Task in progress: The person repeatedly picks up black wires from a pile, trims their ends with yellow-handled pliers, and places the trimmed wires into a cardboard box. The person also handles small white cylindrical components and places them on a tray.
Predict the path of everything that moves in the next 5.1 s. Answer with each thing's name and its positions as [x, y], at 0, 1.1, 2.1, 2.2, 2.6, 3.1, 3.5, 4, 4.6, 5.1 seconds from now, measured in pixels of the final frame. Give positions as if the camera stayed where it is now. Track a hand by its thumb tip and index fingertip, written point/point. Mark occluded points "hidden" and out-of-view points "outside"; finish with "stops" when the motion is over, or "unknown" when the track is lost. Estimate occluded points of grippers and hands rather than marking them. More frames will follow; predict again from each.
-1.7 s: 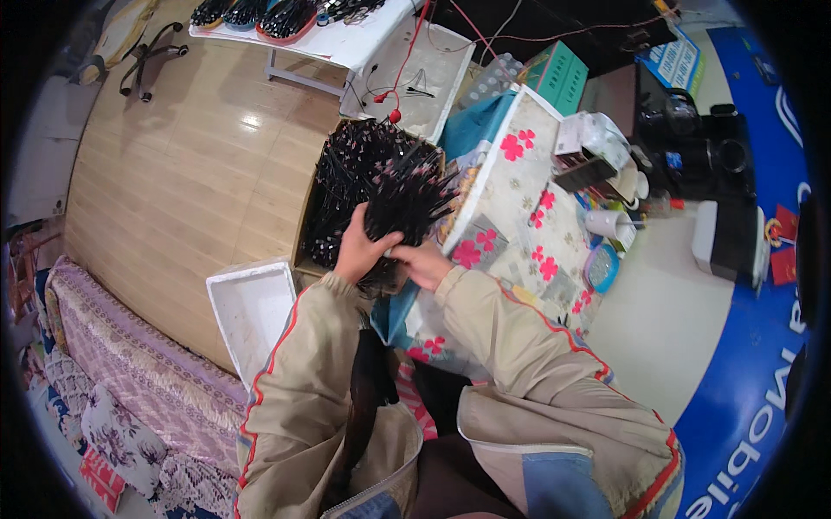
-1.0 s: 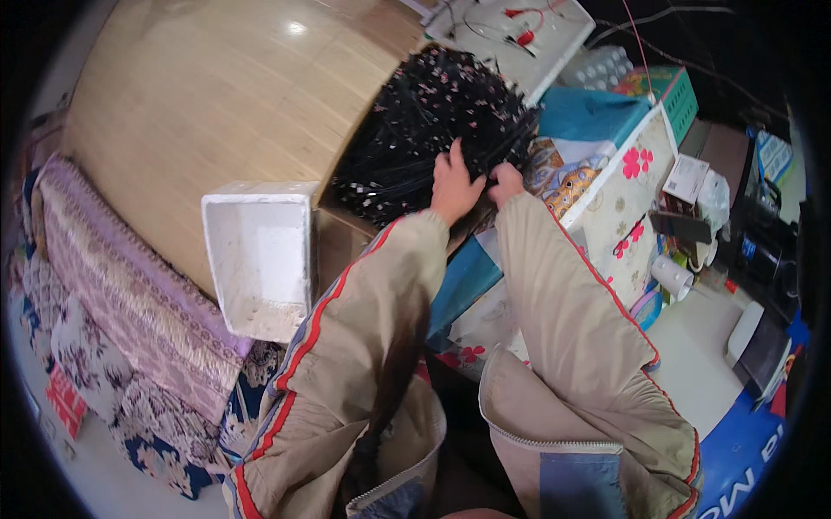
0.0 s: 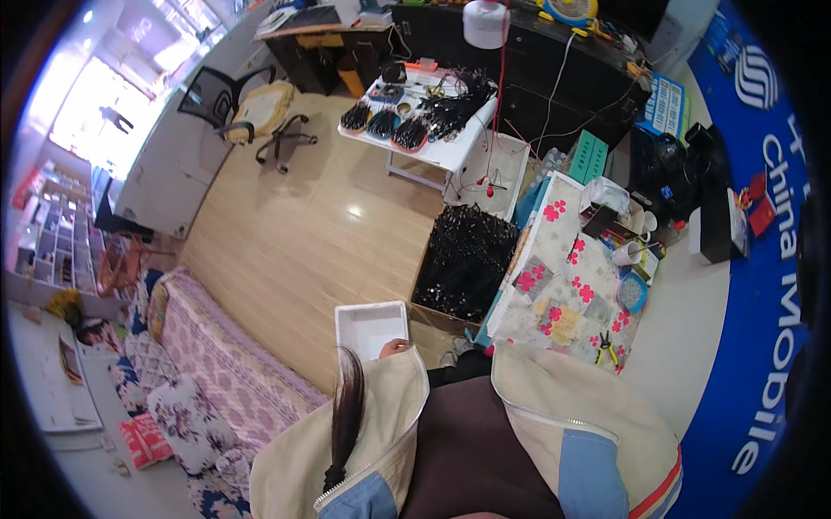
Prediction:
small chair with pink striped cushion: [491, 421] [491, 421] [480, 418] [470, 415] [403, 378] [323, 276] [347, 250] [339, 258] [332, 263] [328, 272]
empty white foam box: [371, 331] [289, 296] [266, 306] stops
left hand: [405, 346]/[409, 346] [344, 368]/[346, 366] [378, 418]/[382, 418] [384, 429]/[388, 429] [356, 416]/[360, 431] [301, 320]/[313, 321] [316, 287]/[324, 287] [295, 279]/[303, 284] [305, 287]/[301, 285] [291, 300]/[286, 303]
right hand: [525, 358]/[522, 358] [439, 485]/[433, 493] [455, 454]/[456, 455] [446, 455]/[449, 456] [394, 419]/[399, 419] [324, 316]/[332, 313] [322, 311]/[321, 309] [418, 472]/[417, 475] [466, 385]/[462, 385] [445, 346]/[442, 348]

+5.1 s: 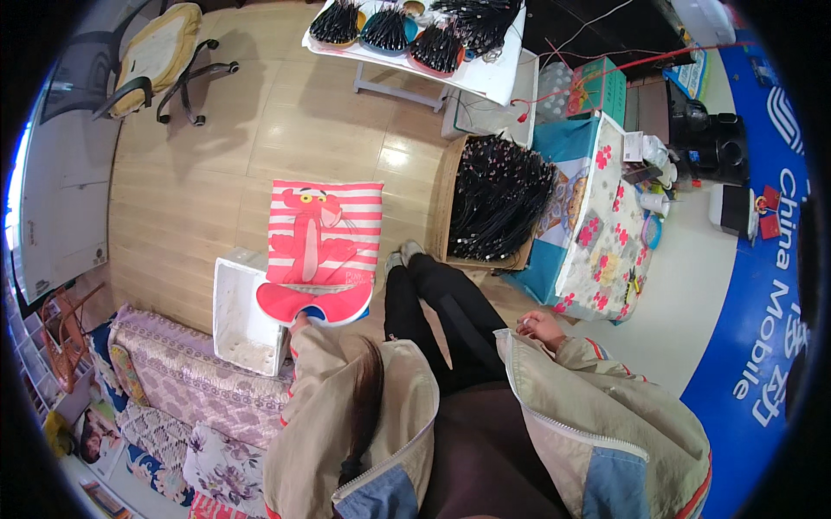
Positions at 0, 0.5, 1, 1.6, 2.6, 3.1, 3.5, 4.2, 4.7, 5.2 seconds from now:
small chair with pink striped cushion: [322, 249] [327, 233] [326, 233] [361, 189] hidden hidden hidden hidden hidden hidden
black multi-head charging cable: hidden hidden hidden hidden hidden hidden [481, 98] [481, 98] [492, 101] [503, 114]
left hand: [293, 308]/[286, 311] [284, 300]/[279, 305] [282, 294]/[277, 299] [250, 188]/[247, 188] [326, 154]/[325, 152] [344, 134]/[347, 133] [321, 82]/[323, 81] [290, 85]/[290, 74] [295, 90]/[299, 77] [319, 82]/[323, 76]
right hand: [526, 321]/[520, 323] [521, 220]/[516, 225] unknown

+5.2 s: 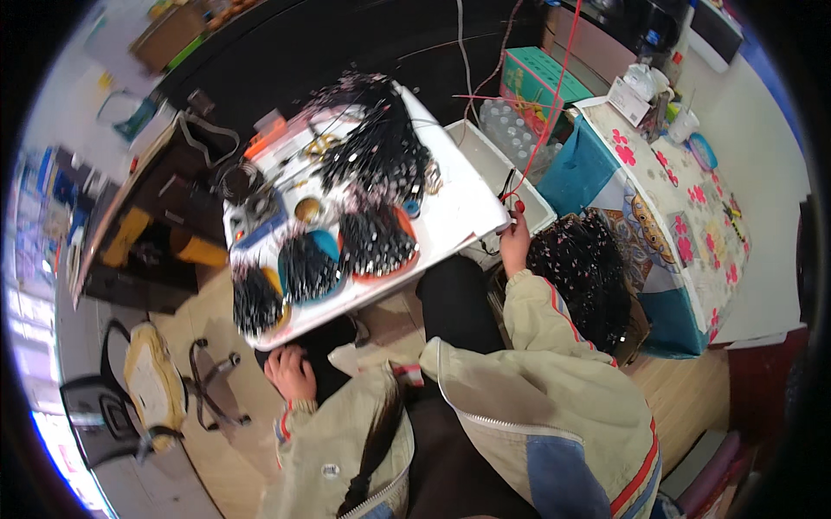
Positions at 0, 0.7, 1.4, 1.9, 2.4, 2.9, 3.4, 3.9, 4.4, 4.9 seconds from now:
black multi-head charging cable: [501, 214] [536, 298] [480, 291] [489, 371] [415, 342] [332, 367] [394, 348] [430, 322] [445, 311] [454, 305]
left hand: [304, 362]/[302, 352] [372, 361]/[377, 349] [438, 340]/[444, 335] [443, 324]/[447, 307] [304, 352]/[366, 324] [249, 346]/[263, 351] [396, 322]/[403, 312] [433, 327]/[438, 313] [444, 314]/[450, 308] [458, 304]/[465, 299]
right hand: [507, 220]/[511, 213] [553, 306]/[551, 302] [511, 308]/[514, 306] [527, 393]/[523, 374] [472, 366]/[460, 348] [394, 390]/[386, 370] [522, 279]/[513, 273] [665, 103]/[687, 103] [673, 112]/[679, 101] [678, 126]/[688, 124]

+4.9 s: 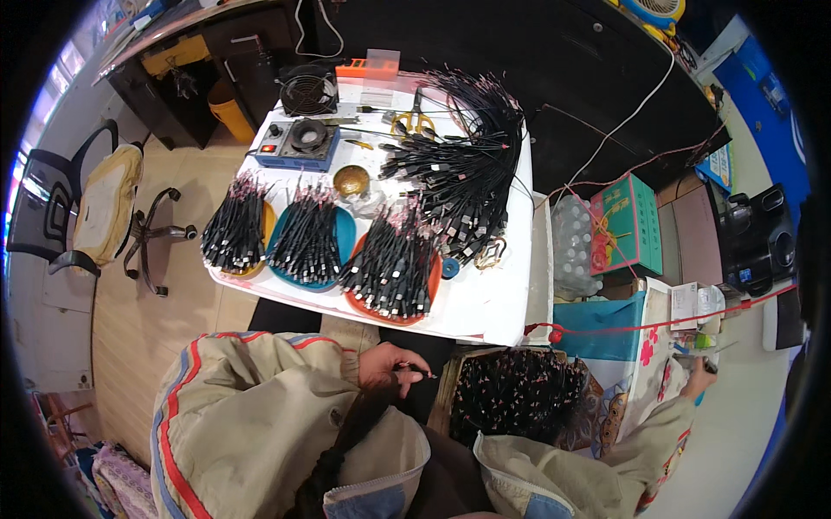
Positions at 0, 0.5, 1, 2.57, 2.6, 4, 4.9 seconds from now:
black smartphone: hidden [655, 403] [396, 60] [342, 72] stops
black multi-head charging cable: [415, 371] [336, 341] [281, 319] [240, 401] [239, 407] [258, 390] [249, 375]
small metal blade tool: hidden hidden hidden [237, 365] [233, 364] [253, 349] hidden
left hand: [420, 378]/[429, 374] [334, 356]/[344, 350] [277, 328]/[287, 321] [252, 385]/[259, 370] [247, 384]/[255, 369] [256, 373]/[266, 333] [258, 381]/[265, 366]
right hand: [700, 356]/[708, 360] [667, 425]/[717, 377] [380, 29]/[430, 33] unknown

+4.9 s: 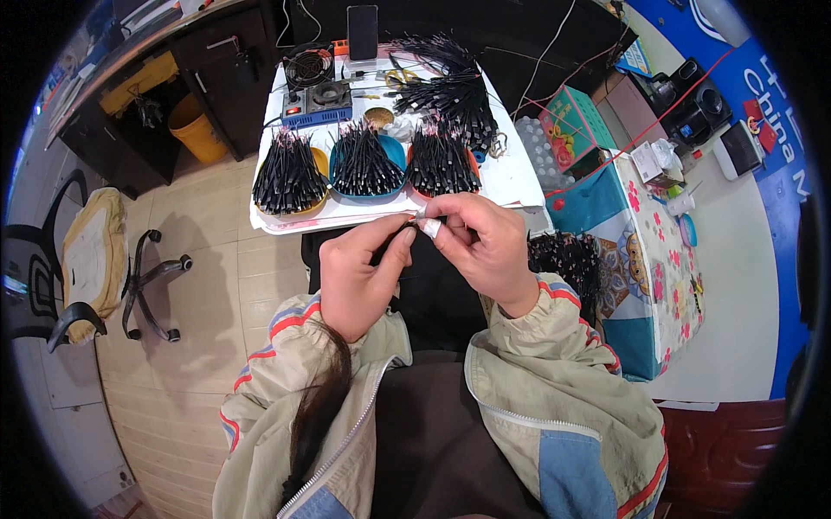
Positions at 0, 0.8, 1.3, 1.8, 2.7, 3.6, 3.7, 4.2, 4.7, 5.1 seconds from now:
black multi-head charging cable: [396, 236] [401, 231] [404, 236] [403, 230] [385, 225] [384, 210] [384, 201] [398, 173] [391, 114] [400, 115]
small metal blade tool: hidden hidden hidden hidden [413, 216] [408, 203] [417, 200] [421, 160] [429, 128] [419, 109]
left hand: [407, 238]/[407, 223] [403, 234]/[405, 228] [408, 238]/[409, 238] [408, 236]/[410, 228] [391, 234]/[392, 223] [389, 220]/[388, 210] [388, 212]/[389, 203] [399, 178]/[398, 167] [390, 122]/[385, 118] [401, 125]/[397, 120]
right hand: [434, 227]/[432, 209] [422, 236]/[426, 221] [439, 240]/[430, 226] [423, 230]/[430, 220] [428, 235]/[421, 212] [420, 210]/[412, 203] [420, 212]/[418, 192] [425, 170]/[424, 164] [429, 133]/[434, 118] [427, 122]/[430, 105]

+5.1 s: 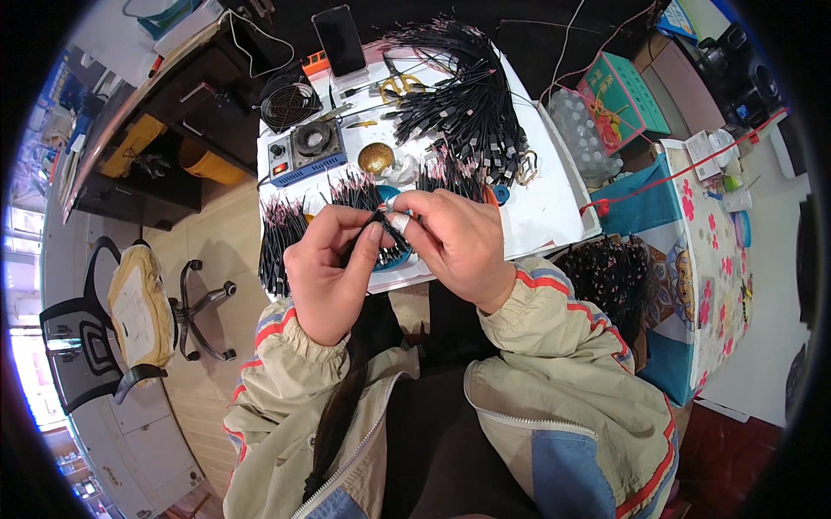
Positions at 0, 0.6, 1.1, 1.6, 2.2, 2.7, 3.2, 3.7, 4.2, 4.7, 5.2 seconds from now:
black multi-head charging cable: [371, 219] [373, 163] [375, 158] [378, 164] [346, 149] [295, 143] [302, 139] [307, 138] [300, 136] [317, 203] [401, 302]
small metal blade tool: [393, 208] [444, 167] [440, 197] [435, 206] [426, 228] [418, 245] [416, 247] [415, 250] [416, 250] [413, 267] [437, 304]
left hand: [375, 230]/[372, 221] [374, 173]/[370, 169] [377, 164]/[374, 160] [380, 166]/[375, 163] [343, 153]/[339, 150] [293, 147]/[293, 145] [300, 151]/[298, 151] [296, 152]/[297, 153] [295, 144]/[295, 144] [318, 215]/[316, 202] [390, 314]/[388, 295]
right hand: [407, 220]/[405, 202] [451, 188]/[443, 176] [450, 216]/[441, 202] [449, 221]/[439, 213] [444, 239]/[434, 234] [433, 252]/[424, 248] [430, 253]/[421, 249] [431, 257]/[422, 251] [432, 257]/[423, 252] [425, 285]/[418, 274] [443, 313]/[448, 299]

